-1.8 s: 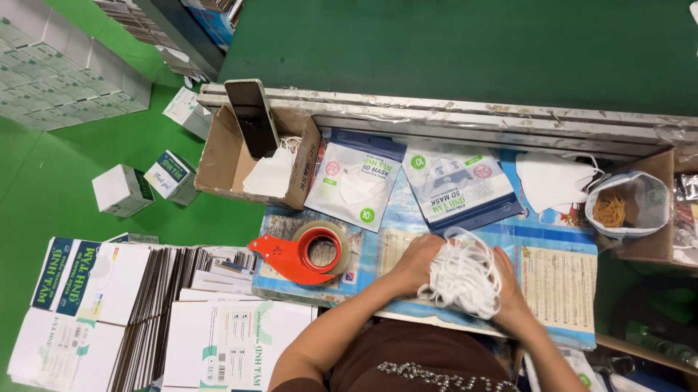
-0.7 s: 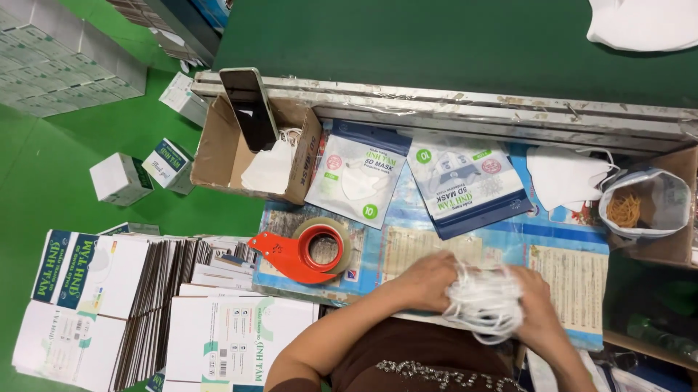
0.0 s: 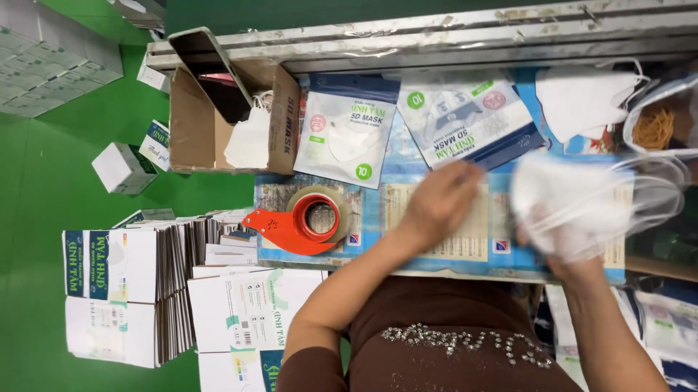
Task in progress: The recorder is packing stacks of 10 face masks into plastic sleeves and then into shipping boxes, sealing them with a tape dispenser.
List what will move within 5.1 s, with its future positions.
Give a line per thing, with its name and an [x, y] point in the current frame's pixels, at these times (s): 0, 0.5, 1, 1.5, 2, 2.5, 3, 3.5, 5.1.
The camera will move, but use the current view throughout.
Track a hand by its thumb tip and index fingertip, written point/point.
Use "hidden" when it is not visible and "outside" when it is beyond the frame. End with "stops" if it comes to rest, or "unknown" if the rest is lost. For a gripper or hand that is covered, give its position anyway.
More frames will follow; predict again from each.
stack of white face masks: [573, 205] [569, 190] [570, 173] [592, 175] [565, 225] hidden hidden hidden hidden
blue-topped plastic mask sleeve: [467, 122] [473, 120] [486, 126] [506, 141] [518, 193] [531, 259] [523, 268] [519, 255] [344, 128]
left hand: [480, 195]/[486, 176] [479, 161]/[476, 148] [496, 175]/[498, 169] [526, 194]/[521, 191] [542, 260]/[538, 233] [550, 277]/[552, 246] [544, 266]/[540, 248] [522, 224]/[503, 223] [446, 281]/[435, 240]
right hand: [523, 222]/[520, 197] [525, 200]/[525, 182] [528, 190]/[532, 166] [543, 186]/[542, 168] [546, 238]/[546, 216] [565, 262]/[586, 239] [554, 261]/[556, 237] [544, 266]/[549, 258] outside

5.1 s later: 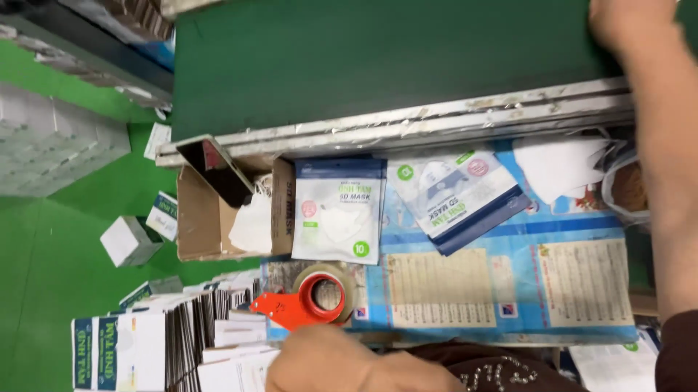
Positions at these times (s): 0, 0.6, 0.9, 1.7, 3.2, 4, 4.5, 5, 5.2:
stack of white face masks: hidden [469, 278] [561, 303] [503, 315] [573, 270] [597, 294] [536, 290] hidden hidden
blue-topped plastic mask sleeve: [458, 199] [458, 199] [458, 199] [458, 199] [462, 193] [510, 240] [514, 268] [506, 284] [502, 292]
left hand: [447, 371]/[432, 327] [455, 273]/[454, 250] [445, 312]/[462, 262] [443, 307]/[482, 307] [474, 231]/[472, 229] [521, 291]/[512, 276] [537, 311]/[526, 290] [513, 282]/[512, 263] [513, 280]/[529, 256]
right hand: [609, 7]/[611, 10] [497, 298]/[492, 239] [511, 321]/[510, 275] [528, 325]/[519, 280] [526, 262]/[523, 241] [533, 275]/[532, 256] [528, 290]/[524, 276] [535, 295]/[520, 280] [530, 292]/[517, 276]

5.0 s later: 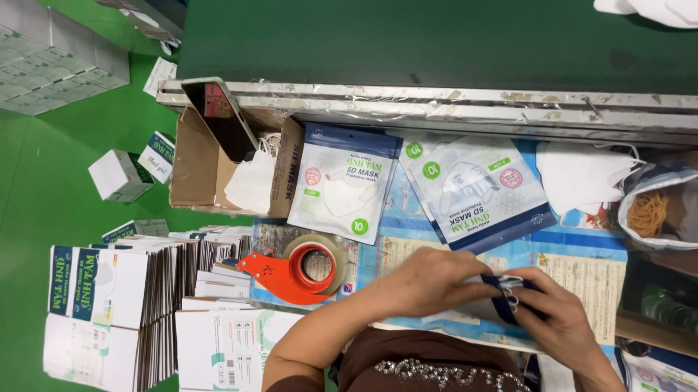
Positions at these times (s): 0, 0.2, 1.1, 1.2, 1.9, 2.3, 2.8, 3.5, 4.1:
blue-topped plastic mask sleeve: [485, 299] [480, 307] [483, 299] [483, 307] [475, 308] [465, 309] [468, 295] [335, 184] [331, 168]
left hand: [493, 300]/[494, 280] [493, 297]/[513, 276] [478, 274]/[477, 277] [482, 286]/[483, 287] [474, 293]/[472, 290] [487, 305]/[485, 292] [472, 295]/[475, 278] [321, 181]/[299, 148] [445, 307]/[441, 279]
right hand: [512, 311]/[500, 295] [509, 307]/[498, 291] [504, 287]/[515, 267] [491, 287]/[506, 251] [492, 303]/[491, 259] [491, 312]/[491, 297] [502, 320]/[501, 312] [503, 56]/outside unknown

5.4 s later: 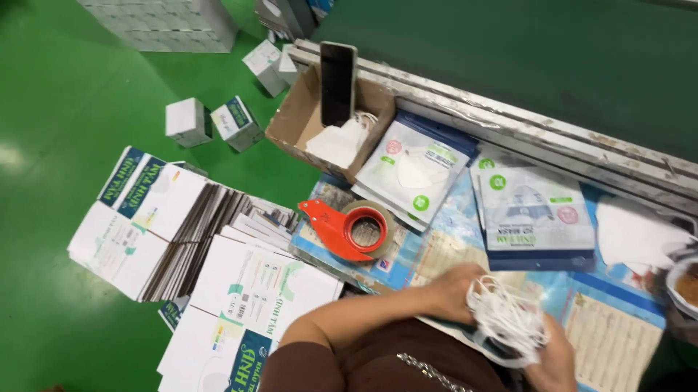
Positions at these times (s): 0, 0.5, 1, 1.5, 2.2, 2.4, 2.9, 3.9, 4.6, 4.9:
stack of white face masks: [507, 318] [553, 320] [515, 345] [621, 345] [611, 309] [606, 305] [567, 329] hidden hidden hidden
blue-topped plastic mask sleeve: [537, 216] [537, 216] [537, 216] [537, 216] [554, 220] [572, 222] [544, 240] [542, 328] [455, 192] [430, 170]
left hand: [486, 332]/[495, 303] [495, 319]/[520, 314] [496, 347]/[513, 337] [537, 274]/[549, 261] [548, 269]/[546, 267] [559, 254]/[557, 248] [565, 301]/[564, 271] [577, 316]/[575, 309] [470, 172]/[452, 152] [436, 161]/[435, 133]
right hand: [515, 333]/[529, 303] [530, 328]/[531, 312] [510, 342]/[528, 307] [574, 328]/[570, 316] [569, 298]/[584, 282] [565, 291]/[578, 279] [552, 303]/[566, 287] [566, 342]/[572, 344] [556, 241]/[582, 208] [542, 96]/[585, 57]

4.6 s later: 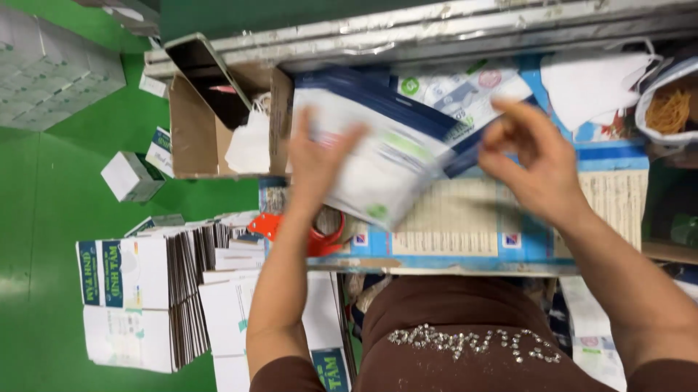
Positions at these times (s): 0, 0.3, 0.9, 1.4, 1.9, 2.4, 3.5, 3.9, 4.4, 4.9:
stack of white face masks: hidden hidden outside [470, 203] [485, 231] [510, 225] [541, 161] [575, 222] hidden hidden
blue-topped plastic mask sleeve: [373, 144] [341, 124] [330, 129] stops
blue-topped plastic mask sleeve: [471, 107] [471, 107] [471, 107] [471, 107] [471, 107] [471, 107] [466, 121] [493, 136] [534, 230] [518, 240]
left hand: [363, 131]/[337, 114] [335, 124]/[313, 98] [403, 112]/[349, 53] [455, 234]/[453, 190] [472, 242]/[470, 207] [474, 190]/[484, 172] [484, 140]/[480, 135] [518, 206]/[515, 180] [545, 263]/[542, 207] [523, 234]/[525, 220]
right hand: [482, 160]/[494, 107] outside [483, 6]/outside [497, 236]/[495, 202] [486, 232]/[490, 201] [512, 233]/[518, 195] [512, 171]/[517, 149] [528, 206]/[541, 185] [545, 240]/[539, 232] [530, 229]/[533, 218]

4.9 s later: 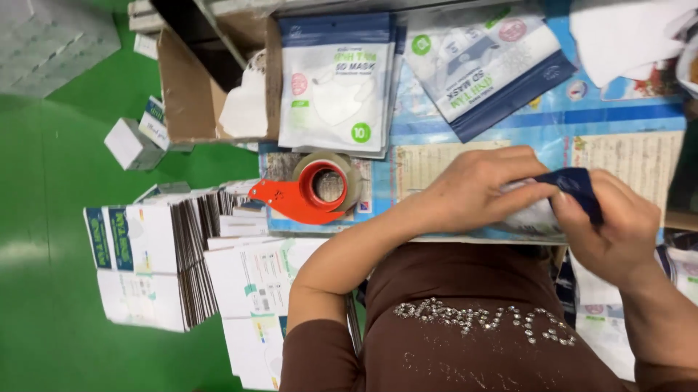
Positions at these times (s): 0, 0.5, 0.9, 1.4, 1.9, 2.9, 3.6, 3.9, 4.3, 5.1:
stack of white face masks: hidden hidden hidden hidden hidden [482, 195] [599, 125] [599, 135] [578, 125] [603, 120]
blue-topped plastic mask sleeve: [540, 205] [532, 197] [500, 199] [319, 68] [319, 78] [301, 74] stops
blue-topped plastic mask sleeve: [487, 70] [487, 70] [487, 70] [487, 70] [487, 70] [487, 70] [487, 70] [487, 70] [470, 48] [475, 93]
left hand: [549, 198]/[552, 182] [517, 167]/[507, 157] [500, 186]/[499, 169] [321, 80]/[273, 40] [337, 85]/[303, 50] [472, 203]/[479, 171] [491, 128]/[496, 102] [498, 110]/[495, 103] [502, 88]/[496, 86] [528, 133]/[526, 124]
right hand: [555, 192]/[560, 180] [577, 218]/[575, 221] [541, 211]/[545, 199] outside outside [498, 202]/[502, 156] [544, 163]/[549, 129] [553, 148]/[552, 126] [531, 146]/[551, 127] [557, 129]/[559, 105]

